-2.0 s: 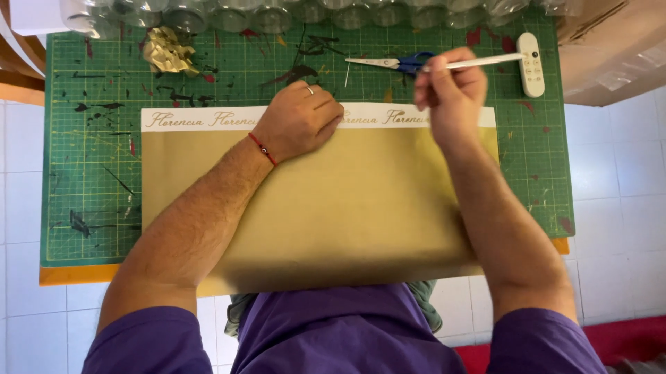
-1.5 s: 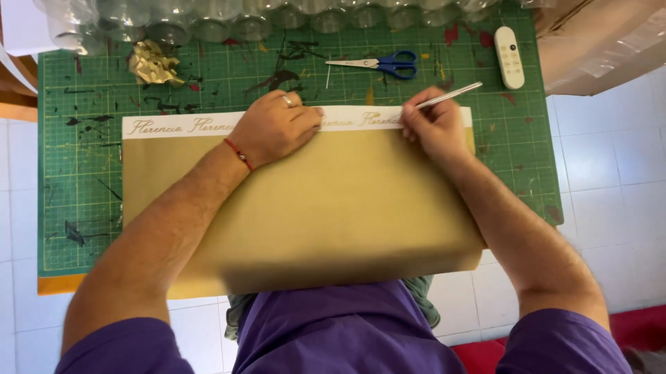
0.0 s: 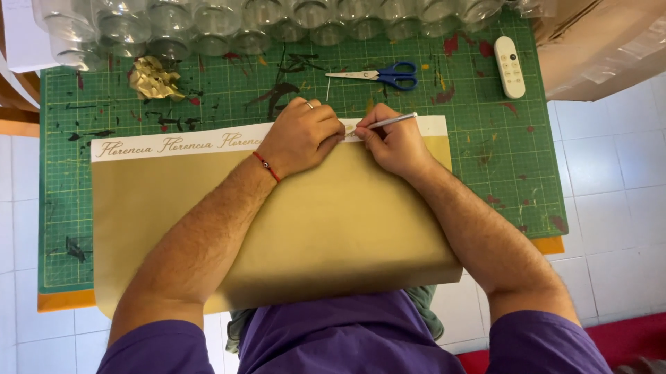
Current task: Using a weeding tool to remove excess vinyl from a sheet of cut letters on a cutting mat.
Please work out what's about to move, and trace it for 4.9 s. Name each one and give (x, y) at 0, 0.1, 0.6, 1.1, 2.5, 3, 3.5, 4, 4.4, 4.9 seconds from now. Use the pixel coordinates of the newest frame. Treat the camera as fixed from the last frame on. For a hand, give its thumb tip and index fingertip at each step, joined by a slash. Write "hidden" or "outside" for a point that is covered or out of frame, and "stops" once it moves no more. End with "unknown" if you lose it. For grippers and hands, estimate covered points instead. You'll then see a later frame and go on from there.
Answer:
silver craft knife: (383, 123) (383, 122) (379, 126) (394, 109) (386, 120) (376, 128) (394, 110) (383, 123) (386, 122) (381, 125)

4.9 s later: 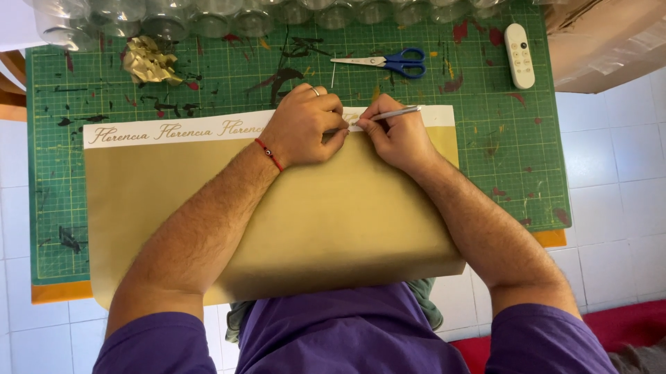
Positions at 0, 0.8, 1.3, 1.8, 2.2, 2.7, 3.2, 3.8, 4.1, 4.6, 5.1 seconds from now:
silver craft knife: (387, 115) (387, 117) (386, 117) (395, 111) (402, 101) (400, 102) (409, 100) (397, 108) (395, 109) (403, 99) (408, 102)
left hand: (349, 129)/(336, 131) (347, 130)/(335, 132) (347, 130)/(336, 132) (348, 130)/(337, 131) (352, 126)/(348, 119) (352, 124)/(346, 123) (352, 122)/(344, 120) (354, 127)/(347, 121) (353, 128)/(346, 123) (356, 128)/(351, 116) (356, 128)/(352, 117)
right hand: (360, 121)/(365, 119) (362, 120)/(367, 120) (360, 121)/(366, 120) (365, 115)/(370, 116) (367, 108)/(369, 113) (366, 110)/(371, 114) (374, 106)/(378, 112) (371, 114)/(376, 115) (370, 116)/(377, 117) (372, 110)/(375, 114) (374, 110)/(377, 113)

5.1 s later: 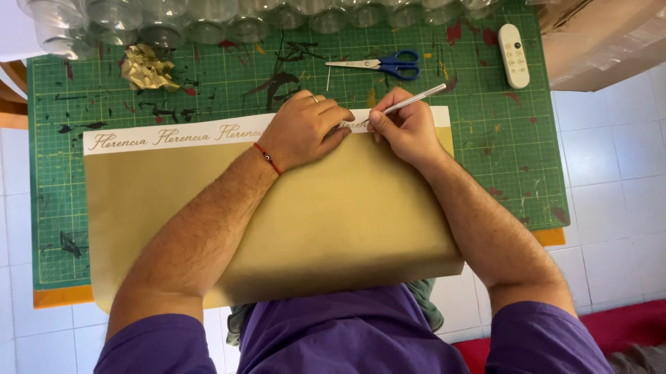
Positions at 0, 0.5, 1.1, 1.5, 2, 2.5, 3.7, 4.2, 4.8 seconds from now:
silver craft knife: (403, 104) (401, 105) (435, 95) (427, 111) (418, 113) (415, 114) (414, 107) (408, 112) (391, 108)
left hand: (352, 131)/(347, 120) (350, 130)/(347, 123) (350, 127)/(342, 125) (365, 150)/(359, 145) (363, 152)/(356, 148) (362, 152)/(355, 148) (360, 133)/(356, 127) (358, 134)/(354, 130) (341, 111)/(341, 106)
right hand: (369, 113)/(372, 116) (365, 113)/(368, 115) (395, 97)/(397, 95) (396, 112)/(396, 114) (389, 116)/(394, 118) (387, 118)/(393, 118) (383, 114)/(384, 119) (377, 119)/(378, 121) (357, 112)/(361, 111)

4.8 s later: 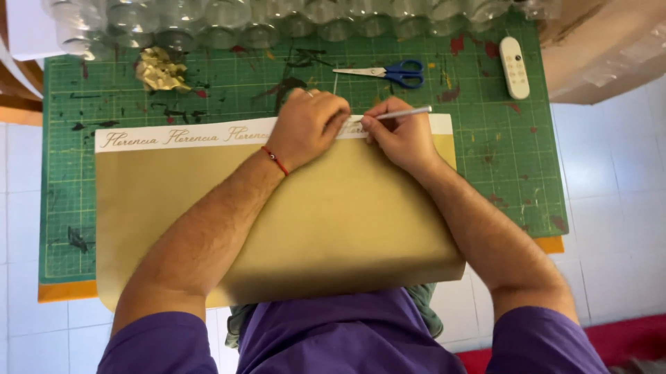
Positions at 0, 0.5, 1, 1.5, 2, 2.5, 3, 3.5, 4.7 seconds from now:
silver craft knife: (395, 114) (393, 116) (392, 114) (400, 105) (398, 105) (448, 93) (432, 208) (419, 204) (398, 212)
gold vinyl sheet with lettering: (279, 206) (276, 207) (276, 205) (278, 206) (278, 207) (279, 211) (277, 222) (290, 245) (270, 248)
left hand: (347, 116)/(347, 112) (347, 125)/(347, 120) (348, 127)/(347, 120) (348, 126)/(349, 117) (348, 127)/(351, 119) (348, 123)/(345, 120) (345, 124)/(344, 120) (352, 130)/(351, 126) (119, 66)/(122, 70)
right hand: (362, 117)/(366, 117) (364, 117)/(368, 117) (362, 118)/(366, 119) (367, 109)/(370, 113) (365, 109)/(367, 114) (424, 86)/(419, 90) (401, 195)/(397, 184) (389, 217)/(402, 184) (376, 218)/(382, 194)

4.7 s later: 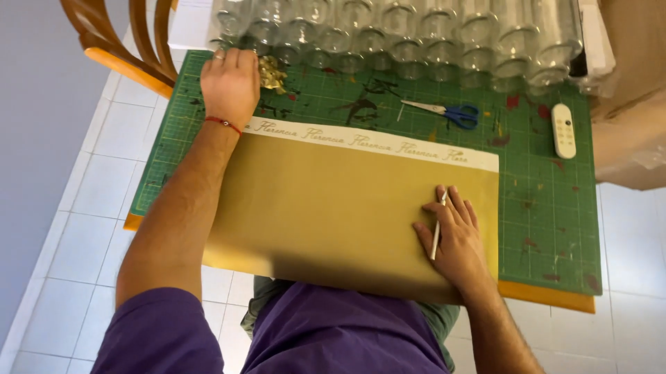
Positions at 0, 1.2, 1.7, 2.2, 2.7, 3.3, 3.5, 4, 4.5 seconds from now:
silver craft knife: (438, 225) (439, 225) (438, 225) (438, 226) (432, 222) (422, 214) (423, 212) (471, 224) (542, 194)
gold vinyl sheet with lettering: (352, 206) (352, 206) (352, 206) (352, 206) (352, 206) (352, 206) (352, 206) (372, 181) (366, 185)
left hand: (249, 60)/(249, 63) (262, 90)/(266, 88) (264, 70)/(261, 75) (251, 86)/(259, 90) (283, 97)/(291, 98) (518, 329)/(502, 333) unknown
right hand: (417, 227)/(427, 208) (418, 226)/(427, 208) (418, 226)/(427, 208) (417, 226)/(428, 209) (413, 221)/(422, 203) (403, 213)/(414, 196) (403, 214)/(415, 197) (459, 214)/(464, 185) (522, 166)/(504, 159)

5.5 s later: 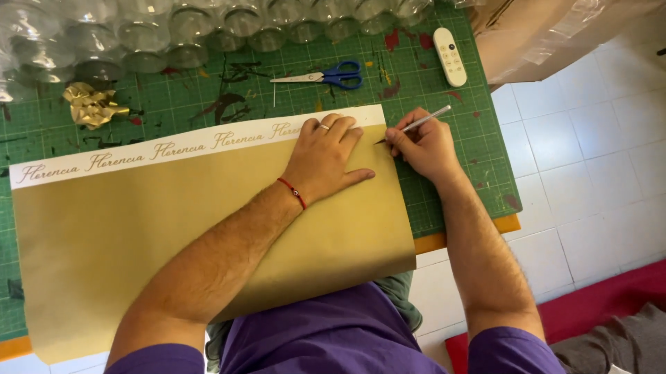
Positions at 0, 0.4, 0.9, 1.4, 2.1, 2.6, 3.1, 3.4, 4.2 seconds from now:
silver craft knife: (416, 124) (416, 126) (418, 126) (430, 123) (433, 101) (424, 90) (420, 91) (423, 89) (427, 96)
gold vinyl sheet with lettering: (211, 223) (212, 219) (212, 221) (213, 222) (212, 223) (223, 222) (221, 218) (221, 222) (226, 220)
left hand: (373, 175)/(359, 133) (374, 173)/(359, 133) (373, 173)/(358, 133) (373, 173)/(358, 133) (373, 173)/(364, 132) (373, 171)/(371, 134) (373, 171)/(370, 135) (379, 168)/(366, 139) (385, 135)/(375, 134)
right hand: (386, 131)/(395, 131) (385, 134)/(396, 135) (385, 135)/(397, 137) (401, 131)/(412, 132) (411, 101)/(407, 113) (406, 88)/(403, 102) (400, 93)/(399, 106) (404, 91)/(402, 103) (410, 96)/(406, 110)

